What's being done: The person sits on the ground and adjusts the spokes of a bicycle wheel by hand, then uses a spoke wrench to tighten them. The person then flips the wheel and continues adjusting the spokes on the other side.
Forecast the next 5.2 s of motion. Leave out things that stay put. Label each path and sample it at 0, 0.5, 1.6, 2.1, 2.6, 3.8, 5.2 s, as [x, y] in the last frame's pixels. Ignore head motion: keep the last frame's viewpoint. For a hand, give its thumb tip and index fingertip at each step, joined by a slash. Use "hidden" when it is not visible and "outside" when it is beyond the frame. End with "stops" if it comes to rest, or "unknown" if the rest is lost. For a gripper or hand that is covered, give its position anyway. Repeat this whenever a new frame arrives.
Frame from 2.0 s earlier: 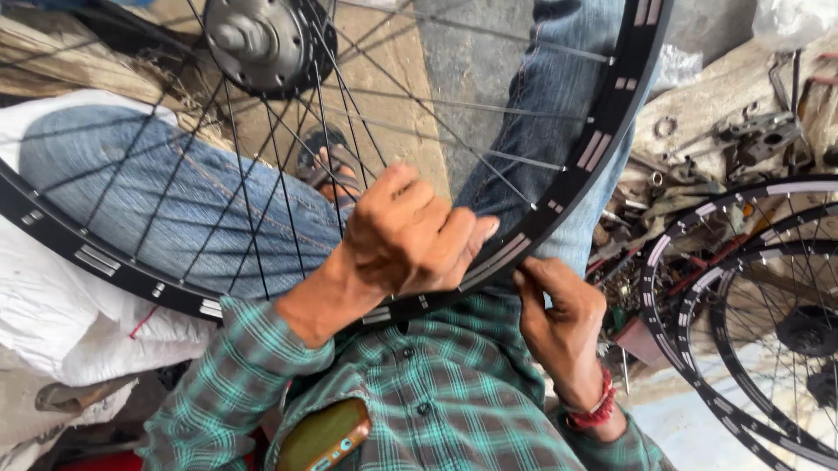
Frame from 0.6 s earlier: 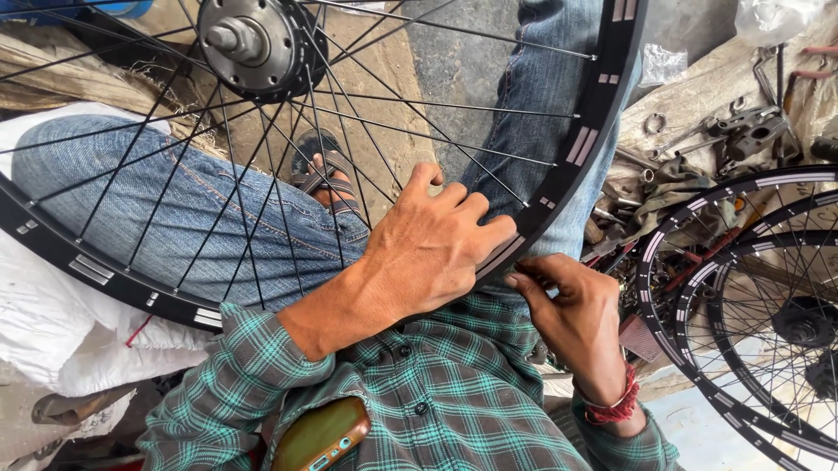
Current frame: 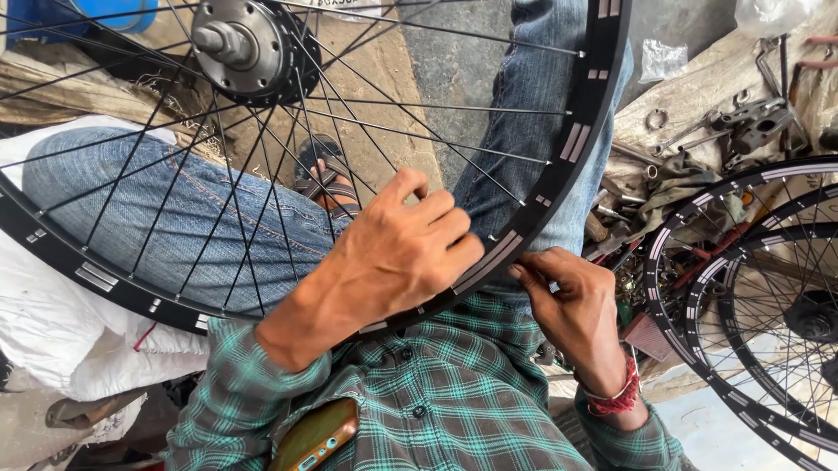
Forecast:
black spoked bicycle wheel: [255, 50] [237, 51] [234, 51] [236, 51] [240, 39] stops
left hand: [459, 247]/[451, 248] [465, 214]/[452, 217] [464, 211]/[453, 219] [490, 240]/[520, 218] [480, 219]/[520, 194] [469, 229]/[525, 189] [470, 223]/[532, 172]

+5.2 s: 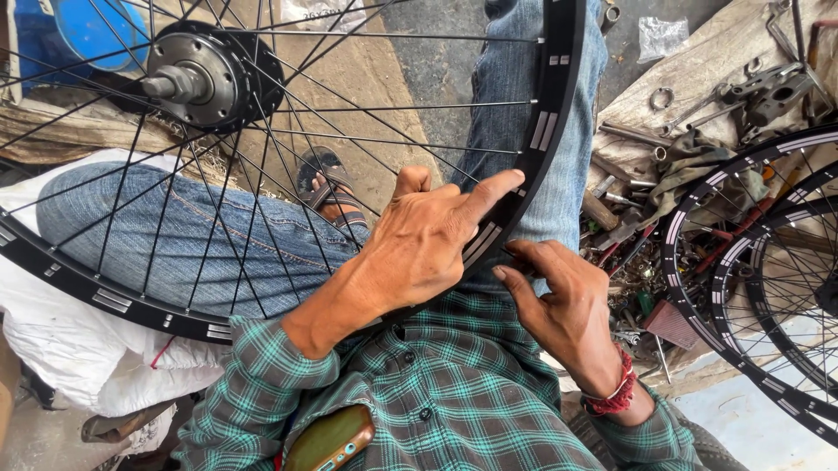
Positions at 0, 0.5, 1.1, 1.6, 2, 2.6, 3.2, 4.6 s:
left hand: [461, 225]/[514, 170] [462, 223]/[512, 169] [458, 228]/[516, 182] [460, 226]/[511, 182] [465, 227]/[508, 172] [464, 220]/[499, 168] [463, 223]/[503, 185] [470, 223]/[507, 188]
right hand: [501, 269]/[511, 246] [502, 272]/[514, 245] [523, 264]/[514, 246] [516, 268]/[520, 258] [507, 274]/[520, 248] [511, 268]/[522, 248] [524, 271]/[510, 250] [508, 266]/[507, 245]

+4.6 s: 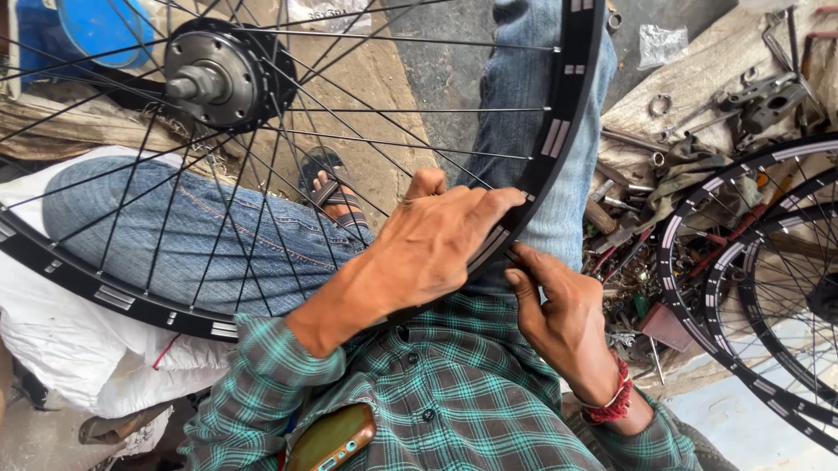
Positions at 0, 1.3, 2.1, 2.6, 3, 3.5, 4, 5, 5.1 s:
black spoked bicycle wheel: [229, 76] [254, 67] [252, 58] [261, 47] [258, 43] [260, 39] stops
small thin spoke tool: [512, 254] [507, 267] [500, 267] [493, 272] [492, 268] [494, 271] [496, 274] [491, 271] [491, 269]
left hand: [479, 226]/[518, 193] [467, 230]/[499, 203] [463, 228]/[489, 209] [451, 238]/[499, 208] [458, 229]/[495, 210] [460, 230]/[500, 204] [456, 231]/[501, 201] [466, 229]/[494, 208] [466, 230]/[494, 207]
right hand: [515, 270]/[515, 249] [513, 286]/[515, 273] [506, 284]/[509, 271] [499, 286]/[501, 275] [476, 290]/[495, 262] [476, 297]/[497, 267] [482, 298]/[501, 265] [490, 288]/[497, 277] [491, 290]/[497, 277]

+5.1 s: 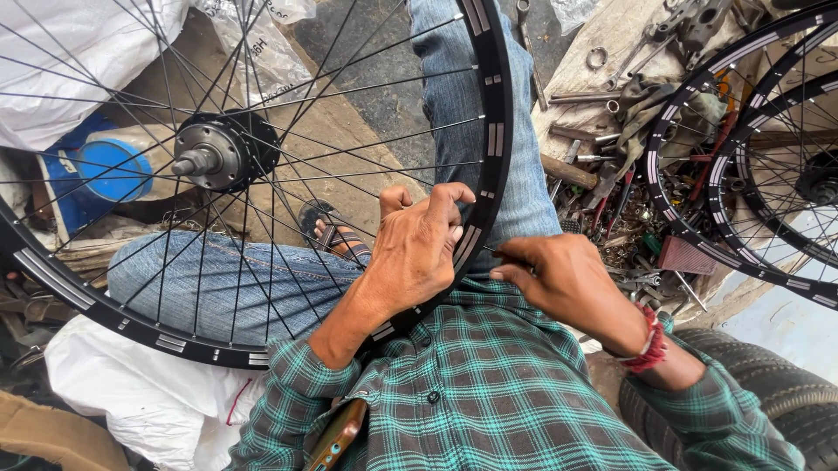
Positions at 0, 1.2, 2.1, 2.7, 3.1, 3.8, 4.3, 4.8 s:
right hand: [502, 269]/[504, 256] [495, 269]/[505, 258] [492, 271]/[496, 244] [493, 266]/[498, 236] [489, 271]/[498, 241] [487, 273]/[497, 244] [510, 255]/[487, 241] [505, 258]/[493, 248]

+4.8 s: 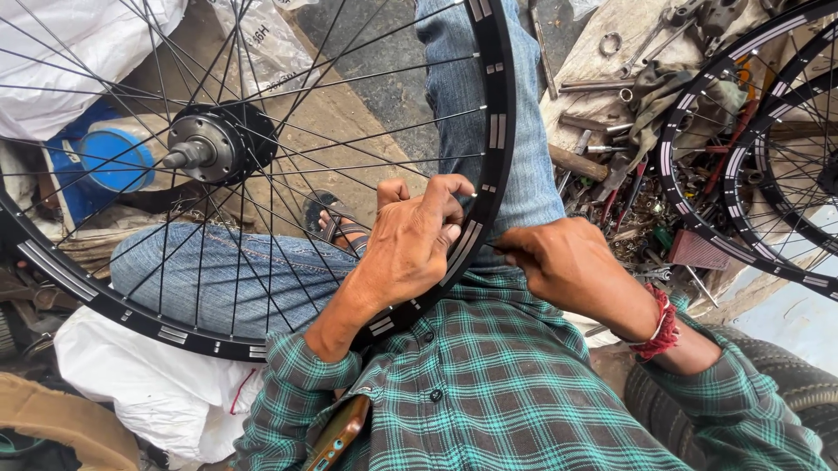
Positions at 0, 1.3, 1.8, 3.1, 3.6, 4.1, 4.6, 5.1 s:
left hand: [449, 224]/[465, 189] [453, 225]/[466, 199] [440, 236]/[468, 186] [446, 228]/[466, 191] [441, 231]/[461, 187] stops
right hand: [512, 255]/[500, 245] [536, 229]/[527, 224] [485, 157]/[519, 99] [485, 162]/[518, 99] [484, 161]/[514, 103] stops

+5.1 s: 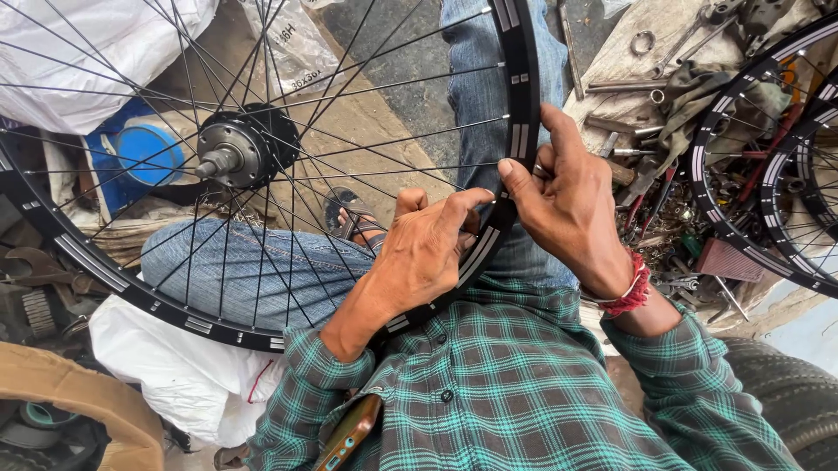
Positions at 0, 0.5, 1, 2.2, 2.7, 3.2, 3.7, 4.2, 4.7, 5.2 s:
black spoked bicycle wheel: [247, 145] [245, 147] [270, 137] [421, 147] [431, 151] [420, 152] [404, 155] stops
loose black spoke: hidden hidden hidden [669, 384] [646, 307] [609, 295] [603, 311] [612, 320] [616, 324] [617, 326]
left hand: [454, 236]/[482, 191] [459, 229]/[483, 191] [474, 238]/[502, 193] [465, 218]/[450, 163] [469, 218]/[456, 164] [463, 218]/[454, 167] [464, 224]/[475, 177] [470, 221]/[473, 176] [476, 227]/[478, 177] [477, 225]/[481, 184]
right hand: [506, 162]/[542, 105] [507, 166]/[540, 105] [638, 226]/[644, 197] [635, 307]/[622, 280] [603, 286]/[568, 270] [551, 266]/[550, 252] [535, 268]/[540, 263] [539, 279]/[547, 267] [533, 287]/[551, 267] [533, 293]/[552, 266]

